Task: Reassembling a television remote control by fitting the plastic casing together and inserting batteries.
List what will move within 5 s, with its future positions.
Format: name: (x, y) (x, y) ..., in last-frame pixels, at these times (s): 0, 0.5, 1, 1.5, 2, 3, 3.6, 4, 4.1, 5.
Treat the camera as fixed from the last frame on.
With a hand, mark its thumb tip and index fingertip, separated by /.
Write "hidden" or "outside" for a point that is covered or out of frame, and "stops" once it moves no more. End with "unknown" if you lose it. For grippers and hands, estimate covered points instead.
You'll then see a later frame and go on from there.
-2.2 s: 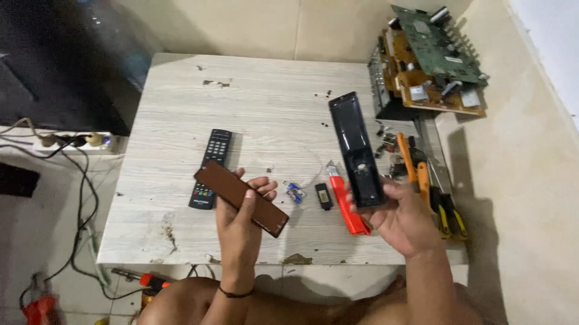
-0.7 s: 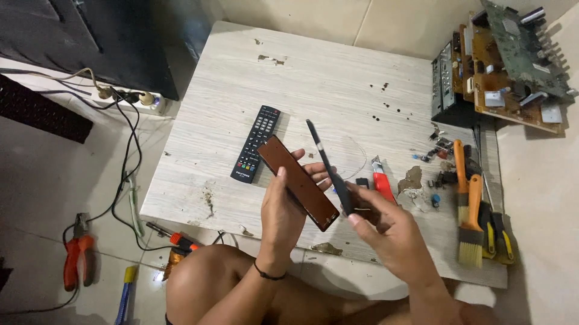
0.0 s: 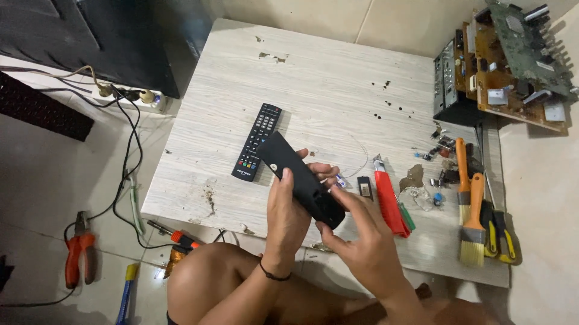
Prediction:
remote front half with brown circuit board and colorful buttons: hidden hidden hidden hidden hidden (290, 211) (288, 213) (281, 199) (279, 193) hidden
black plastic remote back casing: (301, 180) (290, 180) (286, 180) (289, 186) (287, 182) (338, 210) (337, 216) (315, 193) (311, 183) (274, 189)
left hand: (284, 169)/(304, 150) (280, 172)/(296, 151) (269, 168)/(284, 150) (271, 166)/(281, 149) (259, 168)/(284, 143) (304, 215)/(305, 186) (300, 216)/(303, 184) (282, 189)/(291, 176) (278, 184)/(286, 172) (236, 190)/(269, 151)
right hand: (323, 230)/(334, 188) (318, 228)/(334, 194) (314, 228)/(331, 197) (307, 234)/(330, 208) (315, 231)/(329, 199) (374, 226)/(345, 213) (374, 231)/(344, 219) (360, 235)/(343, 217) (353, 230)/(339, 216) (308, 239)/(332, 216)

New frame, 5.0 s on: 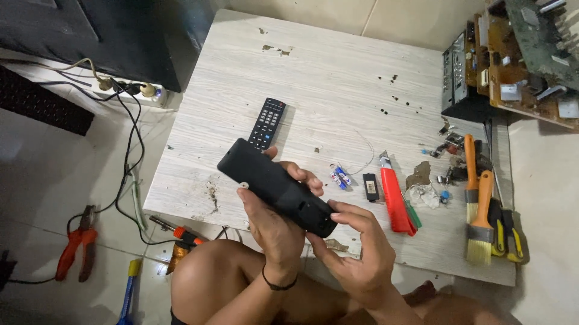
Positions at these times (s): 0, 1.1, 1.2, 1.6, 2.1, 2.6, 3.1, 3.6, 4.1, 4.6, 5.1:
black plastic remote back casing: (277, 188) (272, 201) (272, 204) (272, 202) (276, 198) (277, 193) (288, 187) (300, 181) (305, 177) (300, 184) (304, 184)
left hand: (237, 190)/(271, 148) (244, 218)/(269, 165) (242, 224)/(270, 170) (242, 216)/(271, 168) (243, 202)/(272, 162) (245, 187)/(271, 156) (268, 174)/(282, 146) (279, 170)/(288, 140) (273, 168)/(302, 153) (295, 172)/(289, 141) (280, 174)/(298, 146)
right hand: (311, 239)/(336, 216) (312, 247)/(338, 223) (311, 252)/(338, 227) (311, 247)/(335, 223) (312, 246)/(337, 222) (312, 242)/(335, 216) (314, 239)/(326, 202) (318, 237)/(325, 195) (328, 233)/(325, 196) (314, 239)/(318, 194) (317, 240)/(320, 204)

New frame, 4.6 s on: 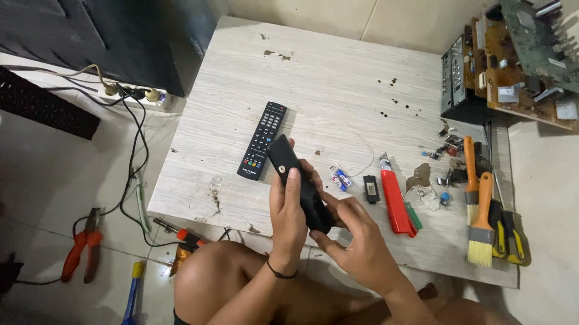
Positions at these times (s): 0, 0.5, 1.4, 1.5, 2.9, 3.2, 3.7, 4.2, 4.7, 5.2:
remote front half with brown circuit board and colorful buttons: hidden hidden (293, 182) (294, 182) (304, 188) (306, 190) (313, 195) (306, 194) (293, 187) (300, 184)
black plastic remote back casing: (300, 184) (305, 184) (328, 174) (357, 163) (340, 202) (346, 197) (359, 197) (360, 192) (346, 187) (353, 190)
left hand: (296, 172)/(290, 142) (281, 174)/(299, 147) (287, 163)/(288, 146) (284, 163)/(282, 139) (287, 166)/(305, 147) (302, 172)/(317, 155) (316, 184)/(329, 165) (304, 176)/(321, 161) (276, 161)/(288, 146) (287, 163)/(299, 142)
right hand: (315, 238)/(318, 194) (318, 239)/(320, 204) (326, 232)/(334, 192) (338, 224)/(343, 189) (327, 229)/(336, 211) (328, 228)/(334, 211) (336, 224)/(339, 214) (332, 222)/(336, 212) (336, 221)/(330, 214) (341, 220)/(339, 213)

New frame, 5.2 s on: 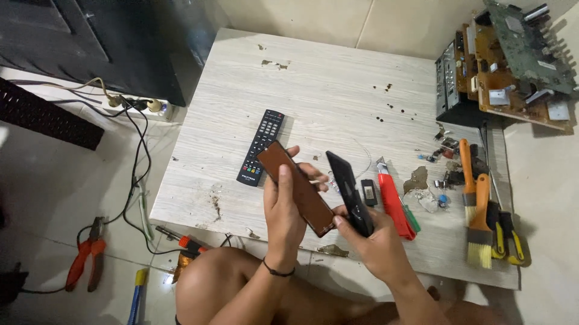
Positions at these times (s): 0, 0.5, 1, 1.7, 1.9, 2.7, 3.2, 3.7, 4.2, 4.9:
remote front half with brown circuit board and colorful buttons: (297, 189) (308, 175) (310, 177) (312, 176) (312, 177) stops
black plastic remote back casing: (349, 193) (375, 180) (385, 174) (371, 175) (368, 177) (370, 174) (364, 177) (370, 172) (366, 178) (371, 176)
left hand: (283, 168)/(294, 148) (327, 190)/(328, 168) (333, 191)/(331, 169) (336, 197)/(332, 171) (339, 199)/(334, 173) (317, 181)/(327, 171) stops
right hand: (339, 223)/(336, 217) (352, 216)/(352, 202) (354, 216)/(357, 207) (358, 213)/(354, 206) (350, 212)/(351, 204) (352, 214)/(353, 210) (352, 214)/(350, 210) (359, 204)/(355, 208) (354, 208)/(354, 209) (359, 206)/(354, 202)

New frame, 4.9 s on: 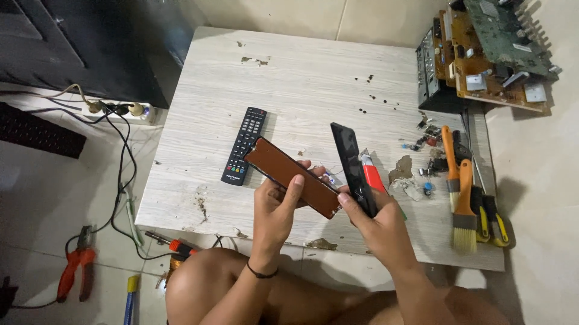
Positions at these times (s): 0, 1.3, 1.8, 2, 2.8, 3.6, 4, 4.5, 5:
remote front half with brown circuit board and colorful buttons: (293, 178) (289, 177) (290, 178) (282, 173) (292, 169) hidden hidden hidden hidden
black plastic remote back casing: (354, 170) (381, 161) (382, 157) (314, 192) (294, 186) (298, 182) (298, 184) (298, 185) (348, 225)
left hand: (302, 179)/(307, 164) (297, 178)/(300, 161) (302, 182)/(303, 163) (305, 202)/(301, 166) (306, 195)/(303, 164) (280, 181)/(303, 168) (268, 180)/(304, 165) (299, 187)/(311, 178) (350, 235)/(343, 236)
right hand: (344, 200)/(339, 196) (404, 169)/(348, 174) (374, 204)/(370, 165) (327, 222)/(349, 189) (312, 221)/(335, 191) (313, 214)/(339, 188) (314, 214)/(336, 188) (315, 215)/(335, 193) (355, 208)/(349, 190)

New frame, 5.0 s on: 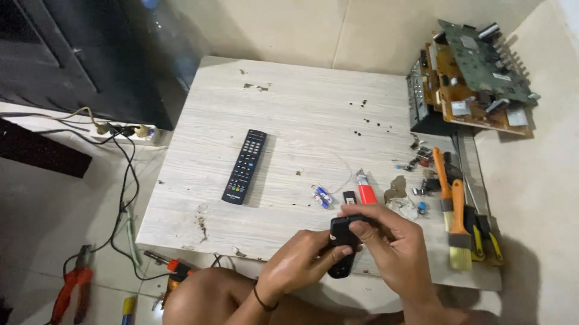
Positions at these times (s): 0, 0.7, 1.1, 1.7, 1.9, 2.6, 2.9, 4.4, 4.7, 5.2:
remote front half with brown circuit board and colorful buttons: hidden hidden (343, 249) (354, 225) (355, 221) (356, 209) (354, 212) hidden hidden hidden
black plastic remote back casing: (345, 244) (350, 240) (345, 246) hidden hidden hidden hidden (290, 178) (289, 187) (285, 189)
left hand: (347, 254)/(340, 255) (344, 256)/(337, 259) (355, 267)/(355, 241) (341, 236)/(338, 223) (341, 234)/(342, 222) (339, 234)/(347, 219) (342, 234)/(347, 216) (289, 198)/(301, 185) (297, 205)/(301, 190) (286, 202)/(296, 186)
right hand: (351, 227)/(345, 210) (342, 249)/(340, 236) (351, 246)/(349, 239) (383, 204)/(376, 184) (377, 208)/(373, 181) (355, 219)/(349, 208) (354, 222)/(349, 211) (316, 229)/(313, 207) (318, 232)/(320, 213) (316, 235)/(313, 218)

